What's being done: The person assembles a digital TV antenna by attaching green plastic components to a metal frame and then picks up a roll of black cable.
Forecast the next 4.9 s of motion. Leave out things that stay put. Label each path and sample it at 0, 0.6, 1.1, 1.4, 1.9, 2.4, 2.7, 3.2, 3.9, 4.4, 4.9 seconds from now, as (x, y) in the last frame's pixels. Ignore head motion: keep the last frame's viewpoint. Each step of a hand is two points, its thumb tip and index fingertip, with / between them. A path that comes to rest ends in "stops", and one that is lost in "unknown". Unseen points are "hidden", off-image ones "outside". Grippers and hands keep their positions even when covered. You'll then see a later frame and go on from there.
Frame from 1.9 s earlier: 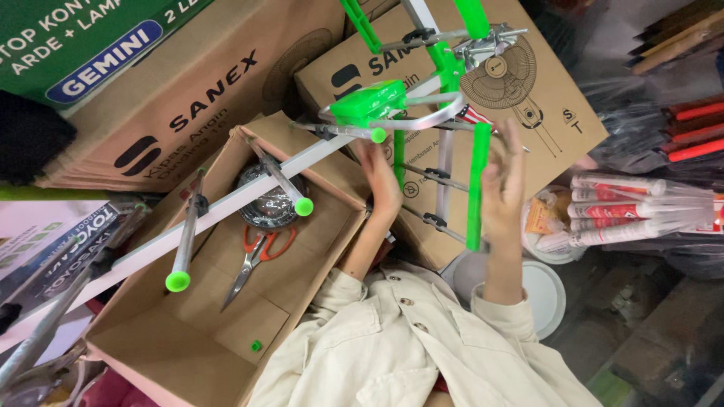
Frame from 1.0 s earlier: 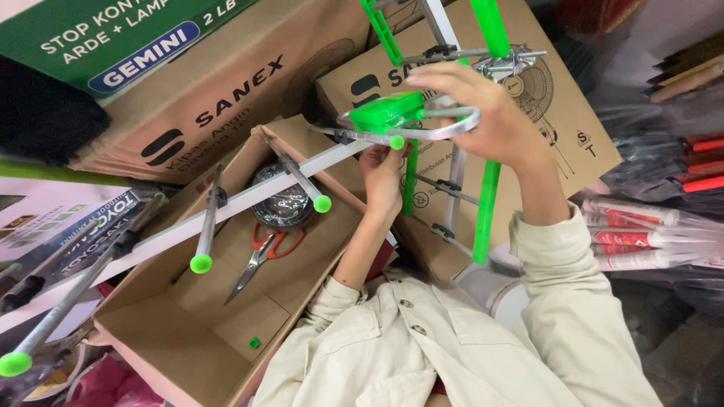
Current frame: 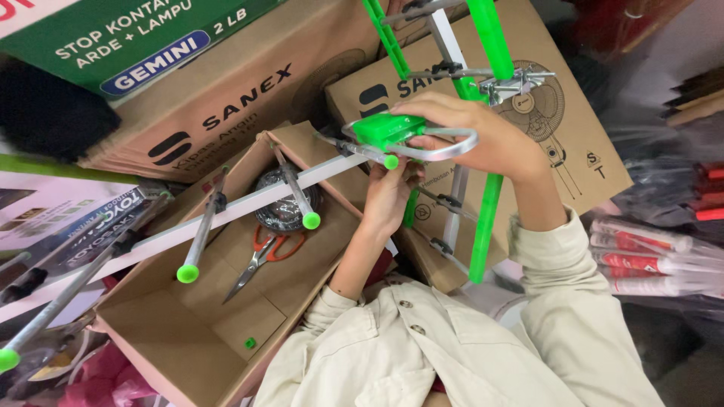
left hand: (401, 156)/(405, 152) (398, 156)/(401, 150) (399, 155)/(400, 147) (397, 155)/(402, 149) (383, 159)/(392, 156) (381, 158)/(389, 160) (383, 159)/(393, 161) (384, 158)/(395, 158) (386, 162)/(391, 161) (393, 159)/(400, 159) (399, 157)/(397, 160)
right hand: (412, 150)/(393, 113) (420, 147)/(402, 109) (421, 143)/(402, 104) (417, 141)/(399, 103) (418, 145)/(400, 106) (419, 145)/(402, 106) (419, 145)/(402, 106) (419, 146)/(403, 106) (434, 147)/(413, 104) (441, 128)/(429, 101) (427, 145)/(424, 117)

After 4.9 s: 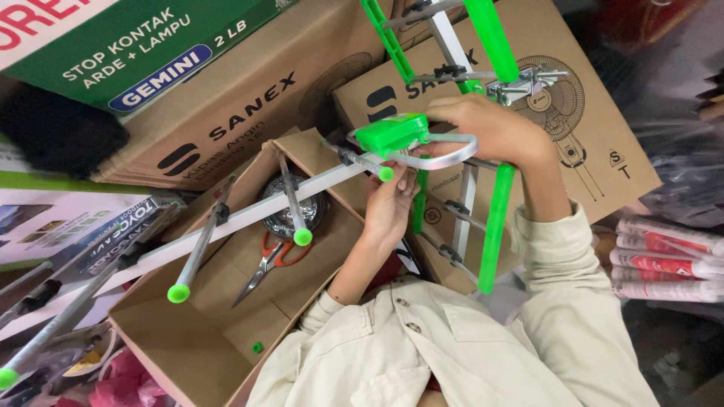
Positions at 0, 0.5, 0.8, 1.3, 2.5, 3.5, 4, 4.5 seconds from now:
right hand: (427, 154)/(424, 125) (421, 155)/(417, 130) (424, 156)/(419, 131) (424, 152)/(416, 130) (424, 161)/(413, 144) (426, 160)/(417, 143) stops

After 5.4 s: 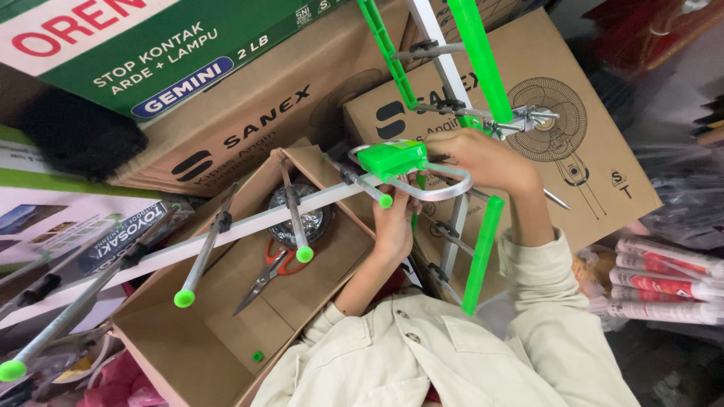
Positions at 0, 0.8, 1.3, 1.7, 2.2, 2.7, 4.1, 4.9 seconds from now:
plastic-wrapped roll of black cable: (300, 216) (300, 216) (300, 216) (300, 216) (300, 216) (300, 216) (300, 216) (286, 226)
left hand: (401, 180)/(410, 176) (406, 182)/(403, 177) (401, 183)/(406, 177) (400, 182)/(407, 178) (400, 185)/(401, 180) (407, 186)/(400, 180) (408, 189)/(407, 187) (303, 265)/(298, 226)

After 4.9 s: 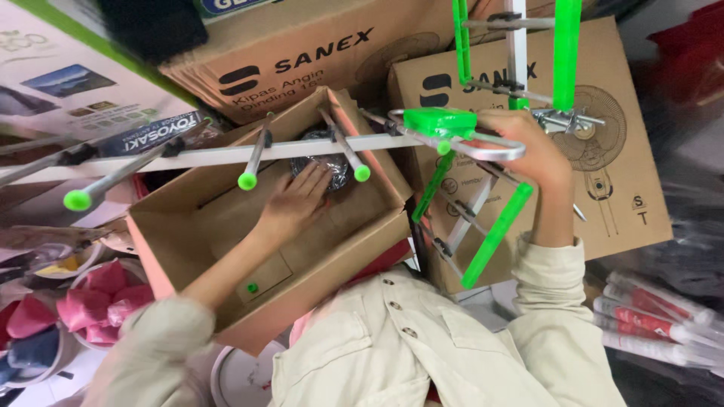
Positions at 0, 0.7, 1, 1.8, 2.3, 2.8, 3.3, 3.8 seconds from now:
plastic-wrapped roll of black cable: (319, 165) (343, 204) (358, 215) (471, 235) (485, 230) (487, 243) (528, 209) (567, 196)
left hand: (321, 212)/(326, 173) (337, 227)/(333, 182) (329, 223)/(332, 185) (425, 209)/(439, 193) (438, 246)/(457, 191) (440, 264)/(460, 257) (466, 226)/(473, 165) (370, 157)/(366, 153)
right hand: (467, 149)/(475, 132) (470, 150)/(476, 131) (473, 146)/(476, 119) (498, 269)/(525, 192) (486, 262)/(549, 218) (496, 244)/(517, 234) (556, 221)/(556, 195) (615, 203)/(595, 174)

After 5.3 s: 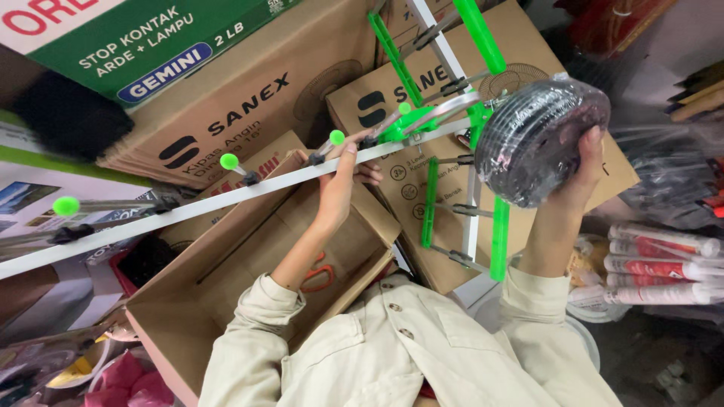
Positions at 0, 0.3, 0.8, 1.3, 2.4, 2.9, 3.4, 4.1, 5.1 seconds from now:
metal TV antenna with green plastic parts: (376, 151) (378, 153) (367, 157) (360, 161) (320, 170) (320, 170) (345, 168) (344, 177) (218, 229)
plastic-wrapped roll of black cable: (541, 140) (531, 120) (456, 150) (451, 139) (397, 150) (394, 159) (432, 167) (355, 52) (399, 25)
left hand: (350, 147)/(369, 136) (352, 151)/(366, 136) (290, 182)/(325, 170) (269, 180)/(290, 167) (316, 167)/(329, 133) (317, 168)/(326, 135) (316, 171)/(331, 140) (322, 187)/(321, 164) (261, 229)/(219, 149)
right hand: (599, 134)/(576, 105) (588, 116)/(569, 87) (500, 132)/(464, 99) (487, 135)/(474, 89) (425, 155)/(428, 103) (421, 163)/(418, 108) (463, 171)/(452, 108) (403, 71)/outside (417, 85)/outside

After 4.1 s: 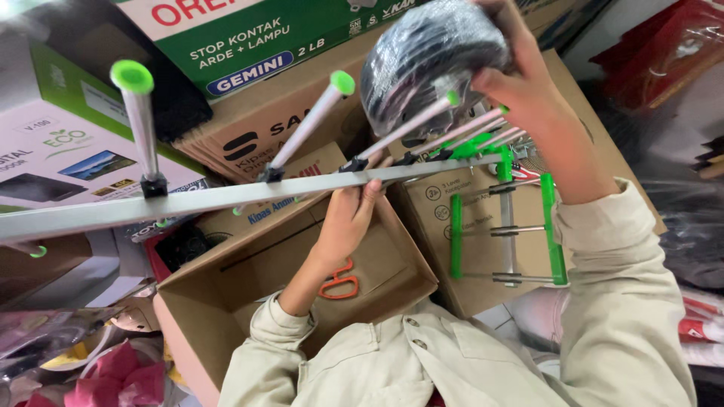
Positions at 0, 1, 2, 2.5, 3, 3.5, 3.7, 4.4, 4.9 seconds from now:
metal TV antenna with green plastic parts: (409, 170) (332, 187) (270, 179) (282, 191) (312, 175) (329, 176) (325, 168) (336, 143) (308, 174)
plastic-wrapped roll of black cable: (434, 66) (478, 46) (346, 195) (346, 208) (381, 197) (402, 195) (402, 182) (436, 137) (390, 171)
left hand: (378, 182)/(377, 163) (326, 208)/(304, 134) (221, 201)/(310, 127) (270, 225)/(339, 173) (326, 208)/(319, 160) (287, 215)/(294, 181) (285, 214)/(304, 177) (305, 206)/(316, 161) (314, 189)/(322, 167)
right hand: (477, 83)/(473, 11) (486, 96)/(547, 13) (356, 206)/(369, 148) (365, 223)/(363, 152) (411, 216)/(413, 134) (433, 215)/(433, 124) (436, 203)/(436, 115) (485, 153)/(487, 67) (422, 193)/(425, 107)

